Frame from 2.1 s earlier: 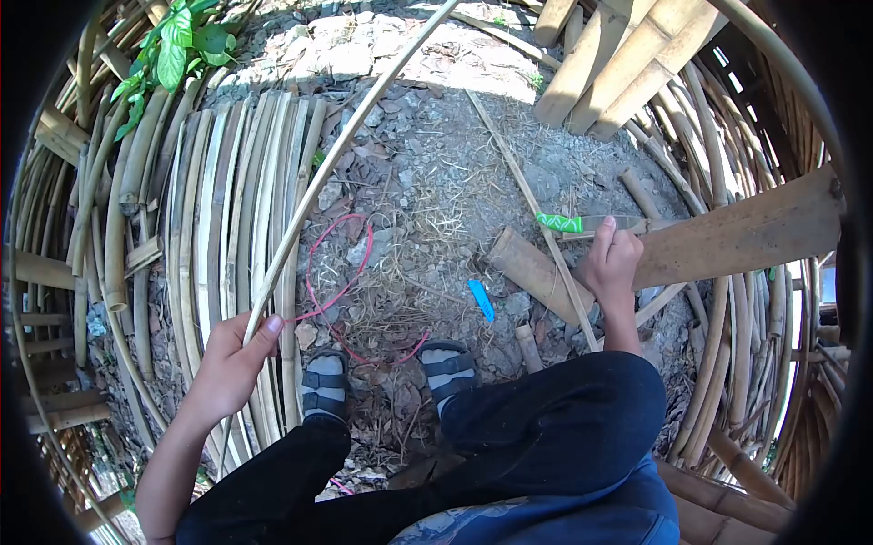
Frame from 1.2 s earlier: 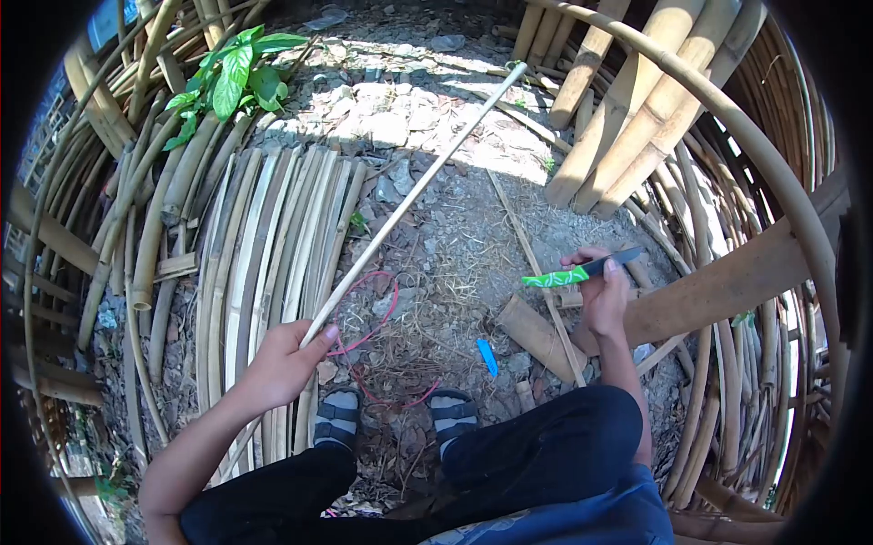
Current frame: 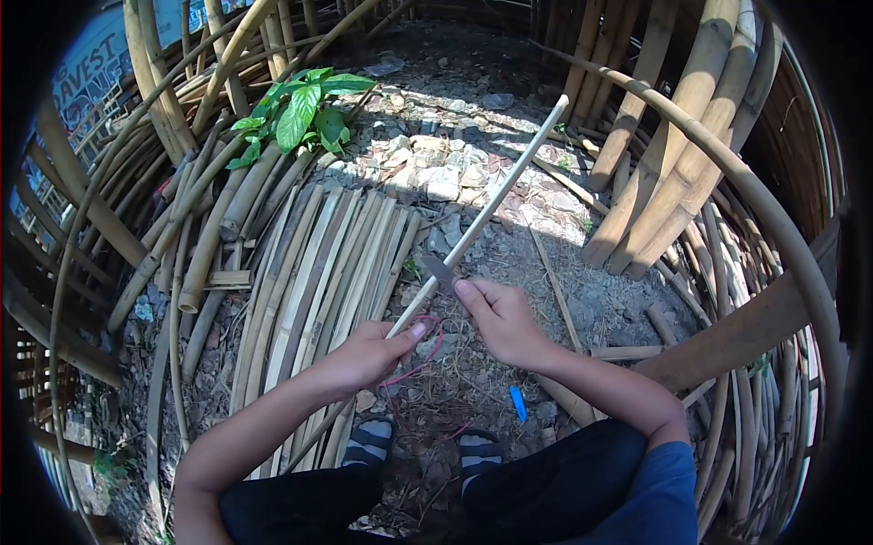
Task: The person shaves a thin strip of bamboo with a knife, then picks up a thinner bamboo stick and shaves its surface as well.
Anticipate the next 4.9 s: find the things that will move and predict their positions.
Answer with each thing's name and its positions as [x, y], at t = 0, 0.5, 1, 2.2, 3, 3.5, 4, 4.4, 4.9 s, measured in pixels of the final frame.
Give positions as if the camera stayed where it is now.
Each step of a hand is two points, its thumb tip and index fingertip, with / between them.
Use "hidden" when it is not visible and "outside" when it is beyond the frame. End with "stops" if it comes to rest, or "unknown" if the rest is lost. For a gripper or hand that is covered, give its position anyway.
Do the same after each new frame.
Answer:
long pale bamboo strip: [431, 286] [430, 290] [438, 288] [435, 279] [431, 292] [432, 296] [434, 305] [428, 308] [425, 311]
green-handled knife: [454, 283] [451, 286] [440, 302] [474, 283] [491, 270] [545, 228] [553, 233] [550, 227] [533, 244]
left hand: [422, 325]/[405, 359] [426, 331]/[410, 360] [423, 337]/[413, 364] [404, 323]/[387, 359] [400, 342]/[376, 371] [396, 344]/[372, 374] [389, 360]/[366, 387] [379, 363]/[359, 392] [374, 368]/[357, 397]
right hand: [467, 278]/[468, 308] [464, 280]/[475, 308] [456, 291]/[471, 314] [478, 288]/[479, 292] [480, 282]/[502, 286] [530, 234]/[550, 248] [543, 235]/[563, 248] [536, 233]/[561, 242] [527, 247]/[548, 254]

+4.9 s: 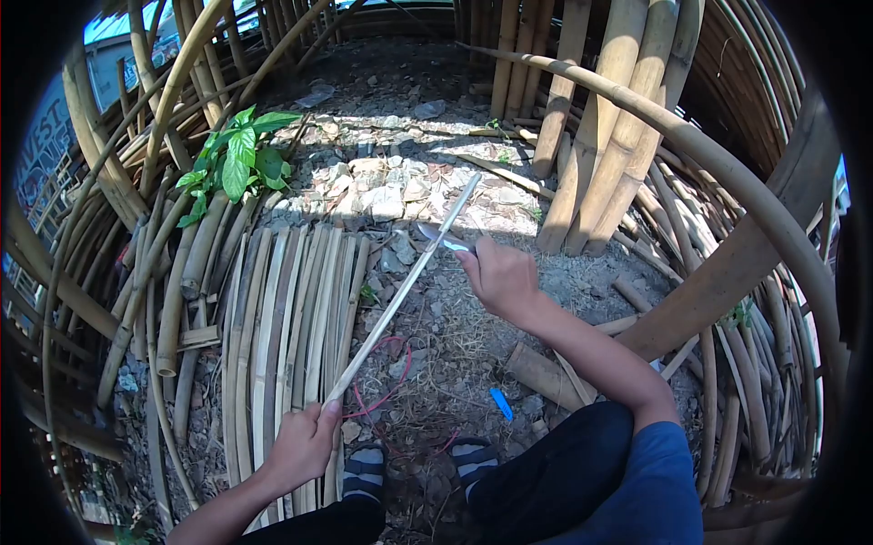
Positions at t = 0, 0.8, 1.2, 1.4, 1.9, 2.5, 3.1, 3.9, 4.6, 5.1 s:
long pale bamboo strip: [372, 338] [354, 332] [368, 340] [364, 334] [375, 339] [368, 342] [348, 336] [360, 335] [374, 334] [371, 339]
green-handled knife: [467, 249] [476, 259] [455, 263] [443, 293] [469, 248] [467, 246] [549, 211] [453, 273] [495, 239] [498, 224]
left hand: [334, 402]/[327, 431] [322, 396]/[321, 427] [331, 402]/[328, 428] [331, 399]/[331, 423] [338, 401]/[332, 428] [329, 405]/[326, 430] [319, 402]/[310, 428] [339, 408]/[321, 434] stops
right hand: [461, 254]/[484, 256] [461, 270]/[481, 270] [443, 277]/[469, 278] [435, 299]/[462, 295] [462, 256]/[489, 260] [471, 240]/[496, 245] [537, 211]/[560, 221] [438, 282]/[467, 281] [487, 244]/[507, 257] [486, 228]/[509, 238]

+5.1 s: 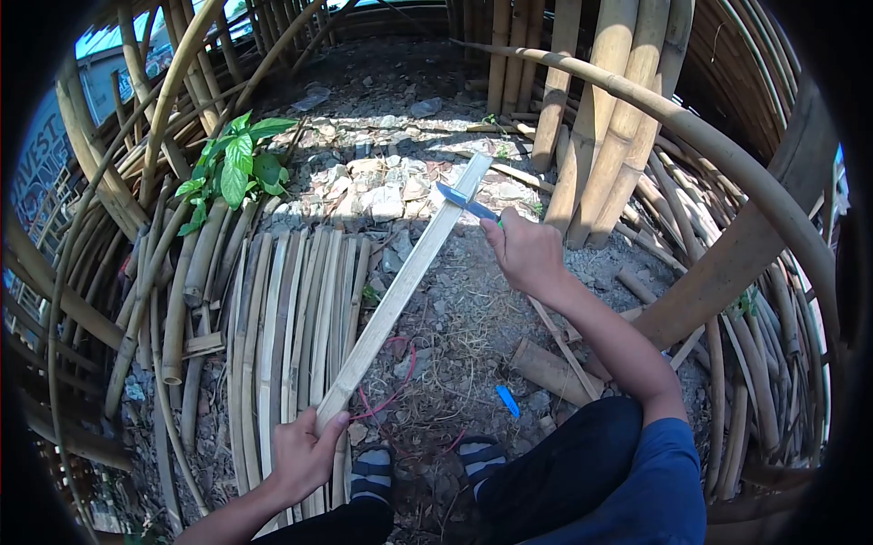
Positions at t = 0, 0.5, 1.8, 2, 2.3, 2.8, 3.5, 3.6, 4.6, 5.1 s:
long pale bamboo strip: [371, 341] [340, 336] [365, 342] [387, 351] [366, 344] [373, 347] [372, 348] [371, 348] [375, 355] [376, 354]
green-handled knife: [495, 219] [572, 171] [463, 240] [535, 168] [445, 295] [459, 257] [495, 188] [494, 188] [491, 205] [523, 190]
left hand: [344, 416]/[323, 439] [320, 411]/[307, 435] [343, 414]/[325, 429] [345, 429]/[326, 442] [341, 413]/[326, 431] [346, 417]/[335, 439] [342, 416]/[336, 436] [341, 415]/[335, 435] [342, 422]/[335, 444] [340, 422]/[333, 444]
right hand: [483, 224]/[508, 233] [574, 172]/[582, 197] [457, 237]/[483, 243] [530, 176]/[545, 196] [438, 307]/[464, 307] [448, 267]/[476, 272] [486, 190]/[509, 202] [483, 190]/[508, 203] [488, 208]/[509, 222] [517, 187]/[531, 208]

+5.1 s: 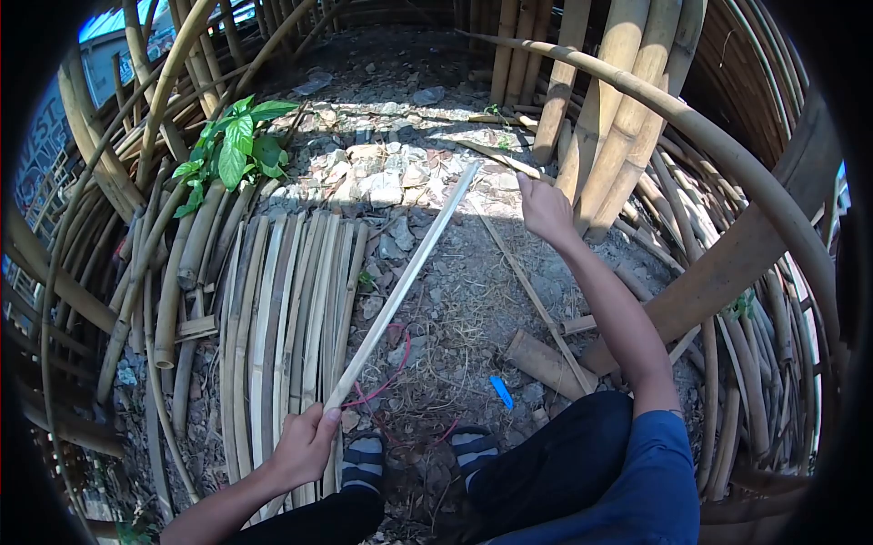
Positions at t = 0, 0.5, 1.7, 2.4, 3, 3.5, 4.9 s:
green-handled knife: [527, 180] [488, 213] [495, 199] [495, 198] [502, 197] [513, 191] [544, 177]
left hand: [334, 409]/[327, 431] [325, 407]/[320, 430] [336, 414]/[330, 433] [333, 412]/[326, 436] [335, 414]/[326, 436] [331, 422]/[322, 444] [327, 426]/[312, 441]
right hand: [520, 176]/[533, 198] [480, 215]/[504, 231] [488, 203]/[508, 217] [493, 202]/[502, 216] [498, 199]/[520, 211] [509, 193]/[530, 208] [537, 177]/[551, 202]

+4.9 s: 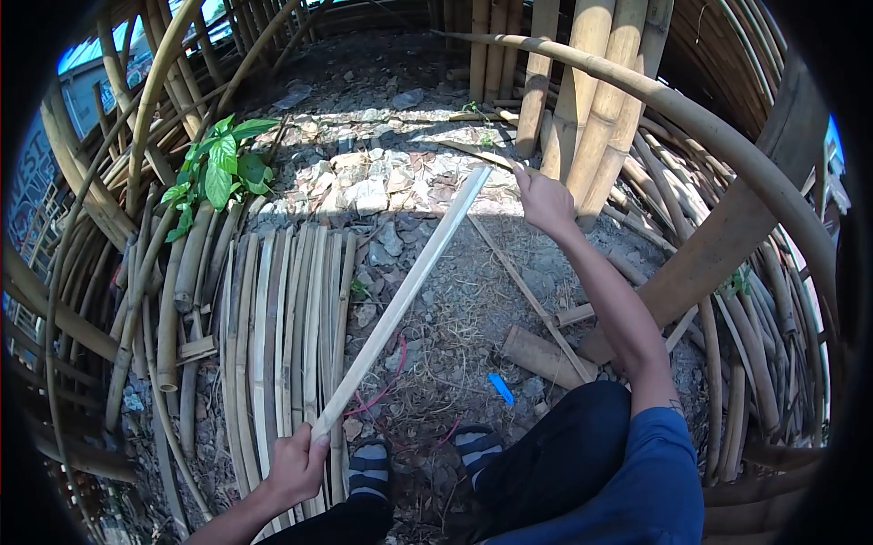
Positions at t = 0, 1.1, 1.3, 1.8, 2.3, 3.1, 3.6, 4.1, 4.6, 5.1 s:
long pale bamboo strip: [368, 356] [358, 348] [363, 333] [369, 330] [366, 342] [368, 347] [363, 348] [363, 345] [362, 347] [371, 363]
green-handled knife: [521, 170] [526, 178] [458, 228] [385, 378] [390, 393] [434, 282] [434, 283] [442, 277] [433, 304] [546, 187]
left hand: [324, 436]/[312, 451] [320, 414]/[319, 448] [328, 383]/[323, 425] [330, 386]/[328, 436] [327, 394]/[329, 436] [331, 401]/[333, 440] [328, 398]/[326, 436] [330, 399]/[332, 438] [328, 403]/[325, 442] [319, 424]/[312, 465]
right hand: [514, 171]/[531, 195] [524, 180]/[527, 213] [448, 245]/[468, 259] [374, 394]/[412, 396] [377, 406]/[419, 406] [433, 292]/[466, 311] [425, 292]/[459, 307] [434, 285]/[473, 300] [425, 311]/[460, 324] [533, 178]/[544, 214]

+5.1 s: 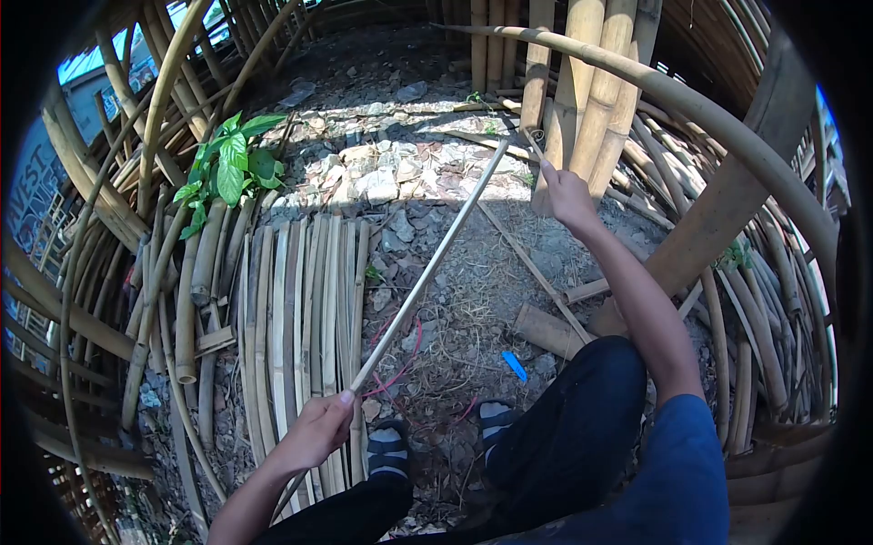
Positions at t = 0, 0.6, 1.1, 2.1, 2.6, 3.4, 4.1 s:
green-handled knife: [548, 166] [450, 254] [480, 236] [553, 205] [586, 183] [550, 299] [568, 274]
left hand: [346, 388]/[338, 430] [349, 379]/[341, 424] [354, 381]/[343, 428] [350, 373]/[344, 414] [361, 365]/[358, 399] stops
right hand: [536, 158]/[548, 191] [444, 263]/[474, 284] [471, 247]/[497, 269] [540, 217]/[567, 218] [585, 171]/[565, 177] [560, 288]/[565, 291] [581, 263]/[583, 271]

